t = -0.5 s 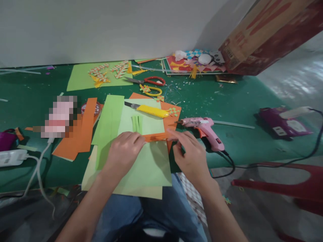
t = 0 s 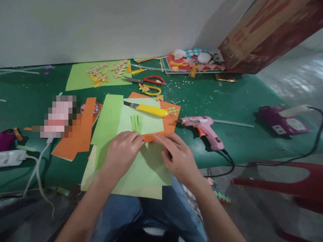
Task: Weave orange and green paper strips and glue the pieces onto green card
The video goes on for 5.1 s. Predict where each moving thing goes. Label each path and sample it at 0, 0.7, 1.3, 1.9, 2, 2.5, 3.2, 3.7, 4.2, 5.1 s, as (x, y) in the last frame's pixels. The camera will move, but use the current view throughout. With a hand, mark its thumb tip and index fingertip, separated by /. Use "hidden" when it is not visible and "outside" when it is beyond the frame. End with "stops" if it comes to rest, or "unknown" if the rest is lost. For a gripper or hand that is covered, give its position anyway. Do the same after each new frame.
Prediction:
pink hot glue gun: (204, 126) (204, 126) (204, 126) (204, 126) (204, 126) (204, 126) (204, 126) (205, 125) (184, 119) (166, 123)
right hand: (167, 147)/(150, 133) (162, 147)/(148, 125) (158, 147)/(143, 128) (162, 149)/(150, 139) (159, 149)/(149, 140) (150, 150)/(144, 143) (172, 149)/(165, 142) (196, 128)/(206, 128) (183, 127)/(190, 121) (169, 129)/(171, 127)

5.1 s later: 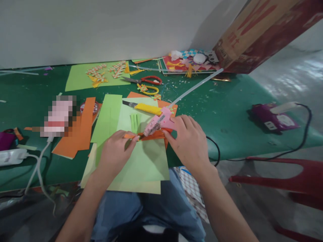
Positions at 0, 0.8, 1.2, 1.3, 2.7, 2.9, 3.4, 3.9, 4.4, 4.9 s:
woven orange and green paper strips: (141, 135) (142, 135) (141, 135) (142, 135) (142, 134) (141, 135) (139, 142) (139, 142) (142, 138) (145, 137)
pink hot glue gun: (164, 120) (164, 121) (165, 121) (168, 119) (203, 125) stops
left hand: (136, 136)/(136, 139) (136, 137)/(135, 139) (134, 138)/(135, 139) (135, 138)/(136, 138) (140, 141)/(136, 137) (132, 142)/(133, 137) (133, 138)/(131, 127) (131, 143)/(137, 129) (137, 137)/(130, 124) (144, 138)/(137, 123)
right hand: (166, 126)/(168, 124) (166, 127)/(168, 124) (167, 128)/(170, 123) (171, 128)/(174, 122) (169, 135)/(168, 126) (151, 138)/(146, 130) (153, 144)/(147, 146) (142, 144)/(142, 149) (150, 143)/(143, 142) (147, 144)/(147, 148)

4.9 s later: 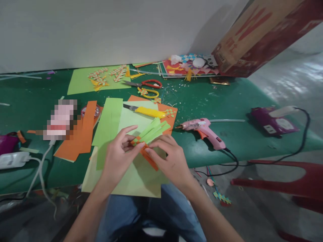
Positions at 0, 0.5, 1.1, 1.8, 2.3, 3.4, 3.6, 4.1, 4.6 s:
woven orange and green paper strips: (145, 141) (141, 135) (146, 140) (149, 146) (149, 147) (149, 147) (149, 146) (148, 145) (148, 143)
left hand: (144, 142)/(138, 127) (140, 135)/(134, 120) (145, 141)/(139, 125) (145, 147)/(151, 142) (148, 150)/(148, 149) (146, 150)/(148, 148) (145, 148)/(147, 147) (143, 143)/(145, 145) (141, 140)/(143, 142)
right hand: (148, 147)/(148, 151) (154, 153)/(155, 163) (159, 164)/(155, 165) (158, 160)/(163, 174) (159, 155)/(162, 166) (160, 154)/(162, 164) (160, 154)/(162, 165) (160, 157)/(160, 161) (149, 149)/(144, 142)

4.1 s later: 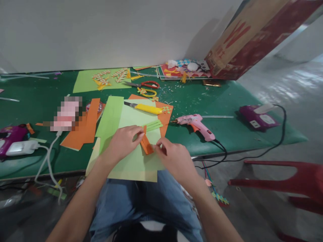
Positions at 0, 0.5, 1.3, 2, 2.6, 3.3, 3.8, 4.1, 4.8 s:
pink hot glue gun: (196, 123) (196, 123) (196, 123) (196, 123) (196, 123) (194, 121) (169, 119) (166, 119) (166, 119)
left hand: (142, 133)/(143, 135) (140, 130)/(141, 132) (139, 128)/(137, 132) (140, 129)/(137, 133) (140, 128)/(137, 132) (139, 128)/(137, 132) (139, 128)/(138, 132) stops
right hand: (156, 146)/(156, 150) (147, 140)/(143, 134) (147, 139)/(141, 134) (146, 139)/(141, 136) (146, 140)/(141, 135) (193, 125)/(197, 128) (170, 127)/(176, 122) (167, 127)/(173, 122) (169, 127)/(173, 123)

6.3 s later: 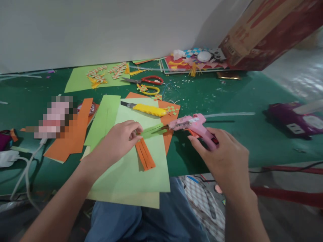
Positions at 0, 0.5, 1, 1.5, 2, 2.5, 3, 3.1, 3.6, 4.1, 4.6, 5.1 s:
pink hot glue gun: (194, 125) (198, 125) (199, 126) (199, 126) (210, 123) (210, 124) (210, 124) (210, 124) (210, 124) (206, 124) (208, 121) (172, 124)
left hand: (141, 136)/(141, 137) (143, 137)/(142, 136) (144, 140)/(142, 136) (150, 149)/(145, 133) (146, 149)/(145, 132) (146, 151)/(145, 134) (140, 149)/(140, 138) (140, 149)/(140, 138) (136, 138)/(137, 134) (135, 137)/(135, 138) stops
right hand: (192, 135)/(199, 132) (195, 135)/(202, 133) (195, 135)/(203, 133) (197, 134)/(204, 133) (204, 129)/(219, 126) (163, 136)/(166, 130) (157, 135)/(155, 139) (156, 136)/(151, 140) (150, 141)/(138, 139) (196, 126)/(202, 123) (202, 128)/(211, 131) (173, 135)/(180, 130)

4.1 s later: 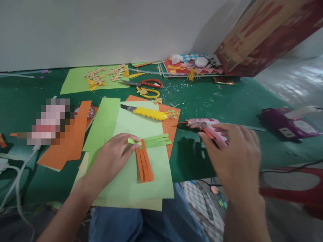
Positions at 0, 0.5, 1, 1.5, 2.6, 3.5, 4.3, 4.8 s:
pink hot glue gun: (210, 128) (211, 126) (176, 129) (175, 129) (175, 128) (214, 131) (217, 118) (213, 118)
left hand: (138, 142)/(138, 143) (137, 142)/(138, 143) (137, 143)/(138, 143) (137, 143)/(138, 143) (138, 145)/(139, 138) (141, 141)/(144, 131) (143, 140)/(143, 133) (140, 142)/(143, 137)
right hand: (201, 131)/(205, 128) (205, 133)/(213, 135) (177, 140)/(184, 135) (179, 141)/(183, 136) (174, 143)/(183, 134) (211, 142)/(218, 136) (208, 126)/(220, 126) (209, 121)/(216, 120)

